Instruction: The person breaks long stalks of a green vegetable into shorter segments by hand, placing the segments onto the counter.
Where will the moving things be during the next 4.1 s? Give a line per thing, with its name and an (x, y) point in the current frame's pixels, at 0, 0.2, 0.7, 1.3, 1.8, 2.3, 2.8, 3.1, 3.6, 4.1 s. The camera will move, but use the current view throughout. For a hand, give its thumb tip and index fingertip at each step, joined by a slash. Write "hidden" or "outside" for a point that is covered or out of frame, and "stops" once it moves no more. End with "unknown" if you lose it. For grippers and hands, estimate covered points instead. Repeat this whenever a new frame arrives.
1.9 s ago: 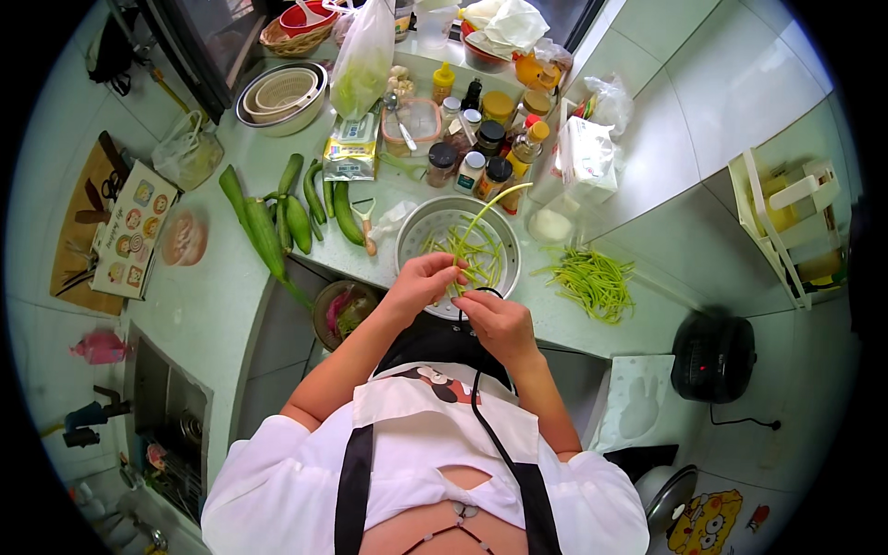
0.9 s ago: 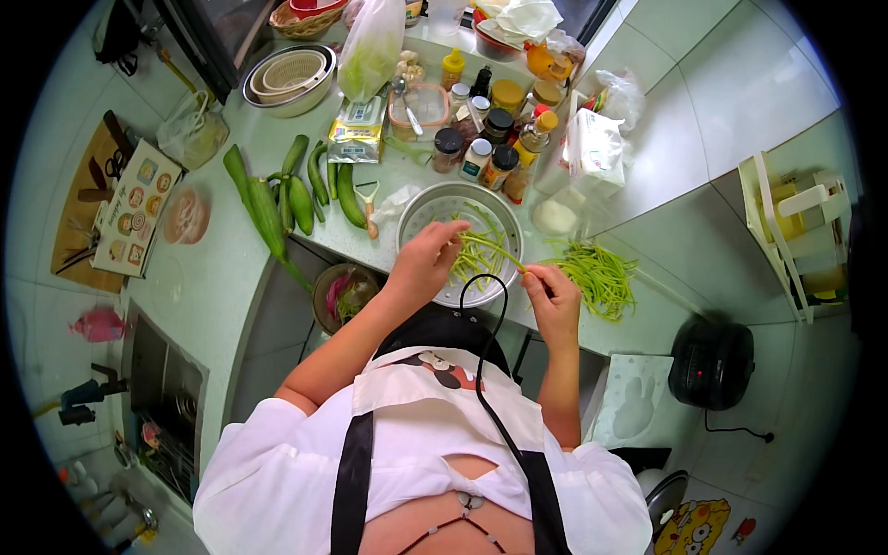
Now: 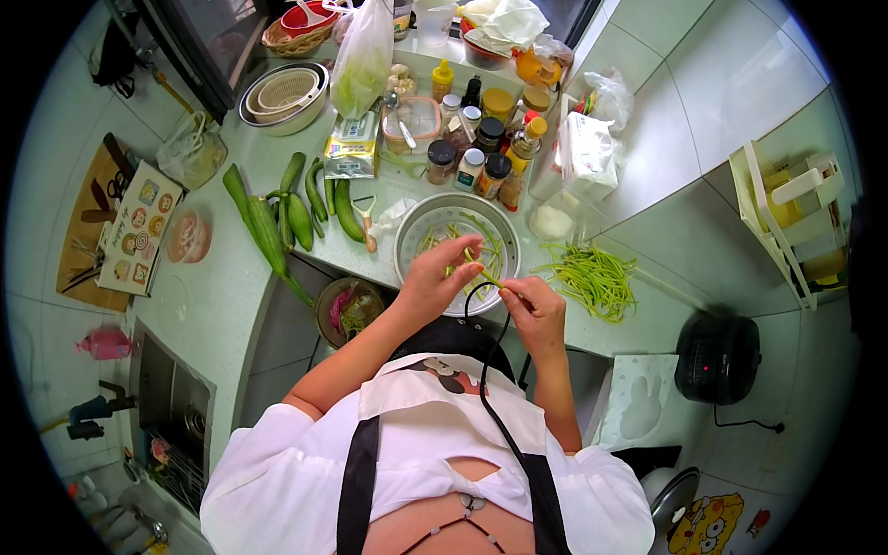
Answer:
long green vegetable stalk: (483, 273) (484, 275) (487, 279) (542, 267) (532, 265) (516, 265) (496, 268) (472, 276) (464, 283) (484, 283)
left hand: (478, 267)/(479, 242) (473, 269)/(475, 260) (474, 273)/(463, 269) (374, 297)/(365, 299) (338, 319)/(328, 320) (441, 281)/(442, 264) (460, 282)/(462, 279) (439, 248)/(449, 252) (442, 256)/(450, 253) (461, 290)/(463, 278)
right hand: (504, 291)/(505, 284) (504, 291)/(505, 284) (500, 292)/(503, 285) (555, 256)/(546, 253) (544, 256)/(537, 252) (528, 258)/(520, 256) (525, 261)/(519, 257) (483, 291)/(483, 281) (475, 296)/(474, 287) (487, 286)/(490, 276)

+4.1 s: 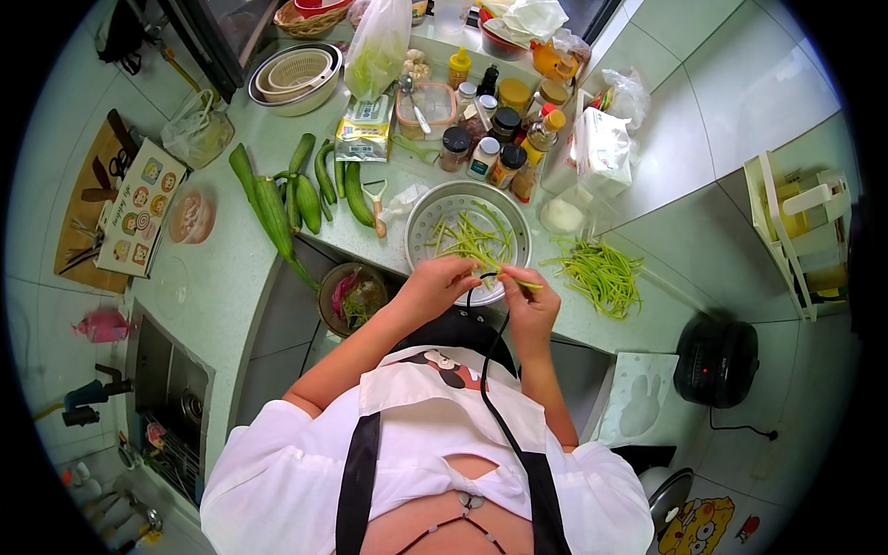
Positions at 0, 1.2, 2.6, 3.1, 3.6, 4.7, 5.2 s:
long green vegetable stalk: hidden hidden (545, 259) (507, 252) (490, 260) (505, 276) (545, 239)
left hand: (474, 280)/(476, 267) (393, 278)/(389, 271) (434, 266)/(439, 258) (470, 263)/(472, 253) (480, 250)/(485, 224) (482, 278)/(480, 270) (356, 296)/(350, 295)
right hand: (502, 276)/(505, 267) (567, 300)/(571, 293) (568, 249)/(580, 230) (548, 257)/(544, 249) (507, 288)/(503, 278) (519, 274)/(519, 274) (543, 257)/(529, 258)

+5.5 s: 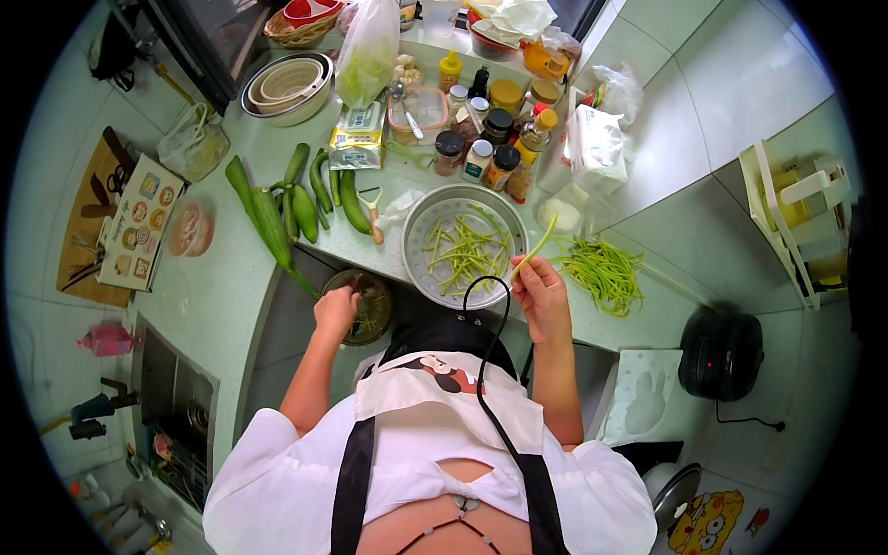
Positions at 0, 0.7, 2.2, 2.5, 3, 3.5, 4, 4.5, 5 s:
long green vegetable stalk: (537, 246) (512, 263) (484, 272) (481, 271) (491, 272) (518, 240) hidden hidden hidden
left hand: (358, 296)/(351, 298) (479, 286)/(480, 279) (473, 268)/(472, 243) (473, 267)/(471, 250) (473, 274)/(479, 260) (404, 290)/(405, 285) (345, 293)/(337, 285) (378, 296)/(373, 290) (414, 279)/(414, 270)
right hand: (525, 265)/(515, 260) (491, 281)/(491, 268) (492, 291)/(495, 283) (489, 292)/(493, 283) (500, 284)/(505, 279) (532, 256)/(534, 250) (547, 269)/(549, 263) (553, 258)/(550, 256) (552, 243)/(554, 234)

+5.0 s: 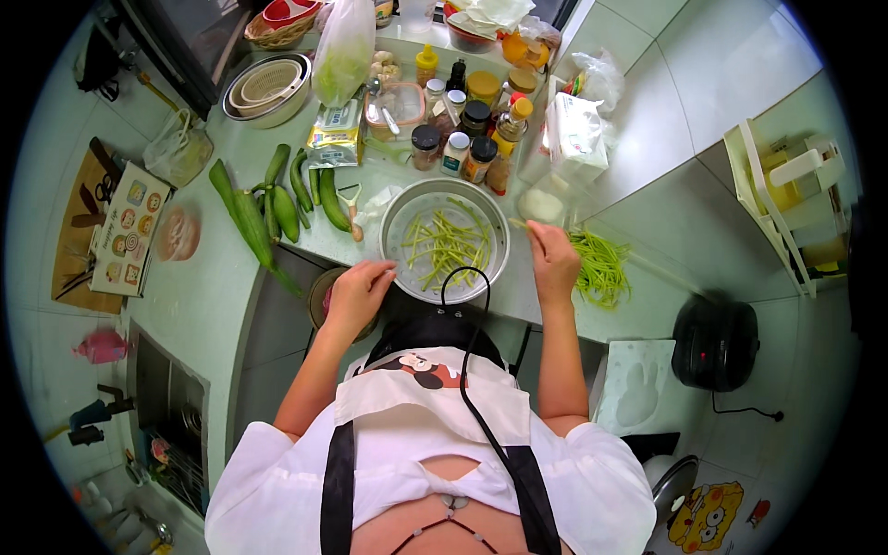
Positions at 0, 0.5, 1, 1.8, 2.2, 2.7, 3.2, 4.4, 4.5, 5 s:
long green vegetable stalk: (523, 225) (461, 261) (455, 242) (450, 248) (459, 254) (474, 266) (479, 272) (539, 222) (537, 225) (520, 249)
left hand: (391, 275)/(391, 266) (436, 266)/(440, 255) (415, 243)/(415, 234) (422, 234)/(429, 226) (451, 250)/(453, 228) (461, 256)/(461, 252) (461, 264)/(459, 252) (349, 292)/(348, 288) (336, 299)/(333, 295) (374, 282)/(371, 275)
right hand: (531, 234)/(533, 225) (476, 267)/(481, 256) (486, 264)/(488, 257) (468, 278)/(472, 269) (475, 280)/(477, 269) (486, 285)/(491, 275) (495, 277)/(493, 273) (542, 239)/(531, 237) (537, 240)/(526, 239) (504, 258)/(501, 254)

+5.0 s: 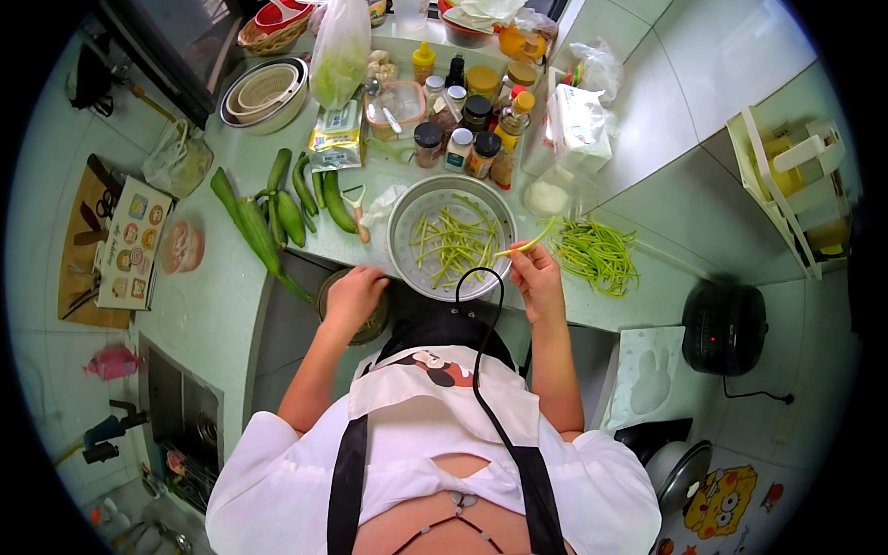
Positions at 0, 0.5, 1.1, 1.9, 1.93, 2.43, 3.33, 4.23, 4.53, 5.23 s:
long green vegetable stalk: (530, 243) (499, 256) (474, 252) (477, 232) (477, 232) hidden hidden hidden hidden hidden
long green vegetable stalk: hidden hidden hidden hidden hidden hidden (609, 212) (581, 238) (530, 249) (505, 244)
left hand: (384, 283)/(381, 276) (469, 280)/(469, 268) (453, 251)/(446, 256) (398, 272)/(400, 277) (386, 273)/(387, 278) (328, 280)/(325, 293) (366, 275)/(366, 286) (433, 261)/(430, 257) (479, 263)/(480, 247) (465, 256)/(464, 251)
right hand: (515, 253)/(512, 249) (492, 257)/(490, 252) (499, 267)/(498, 263) (494, 247)/(494, 237) (492, 249)/(492, 238) (569, 256)/(570, 251) (623, 205)/(619, 202) (602, 229)/(597, 226) (557, 229)/(549, 227) (516, 239)/(520, 239)

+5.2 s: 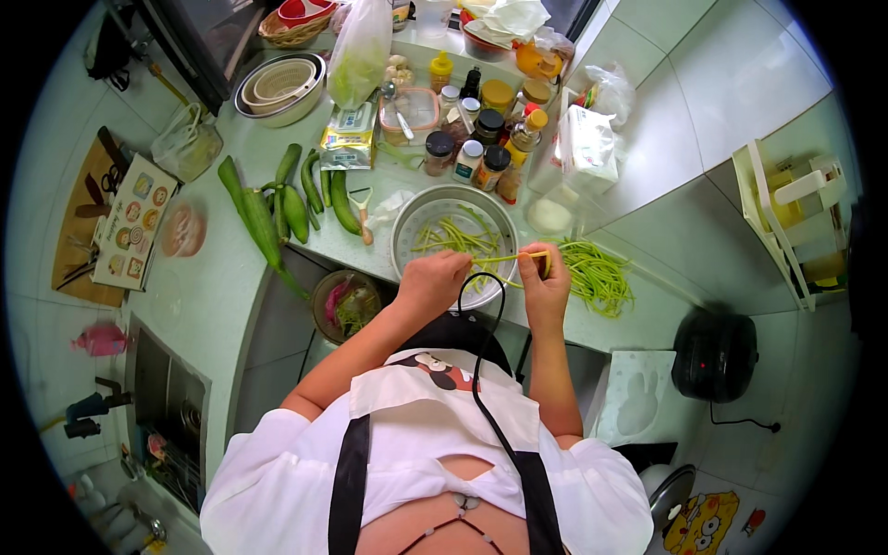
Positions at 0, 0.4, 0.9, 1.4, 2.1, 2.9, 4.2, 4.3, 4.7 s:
long green vegetable stalk: (506, 257) (469, 268) (473, 268) (486, 266) (493, 275) (543, 239) (503, 267) (495, 264) (476, 269)
left hand: (466, 266)/(466, 262) (445, 239)/(455, 245) (450, 238)/(464, 232) (460, 269)/(462, 232) (467, 270)/(467, 265) (342, 292)/(341, 291) (464, 272)/(465, 262) (457, 266)/(459, 257) (451, 257)/(457, 242)
right hand: (518, 253)/(522, 253) (479, 286)/(483, 279) (483, 282)/(488, 277) (498, 273)/(503, 273) (495, 273)/(495, 273) (542, 245)/(535, 246) (504, 267)/(505, 256) (521, 267)/(518, 255) (493, 282)/(493, 278)

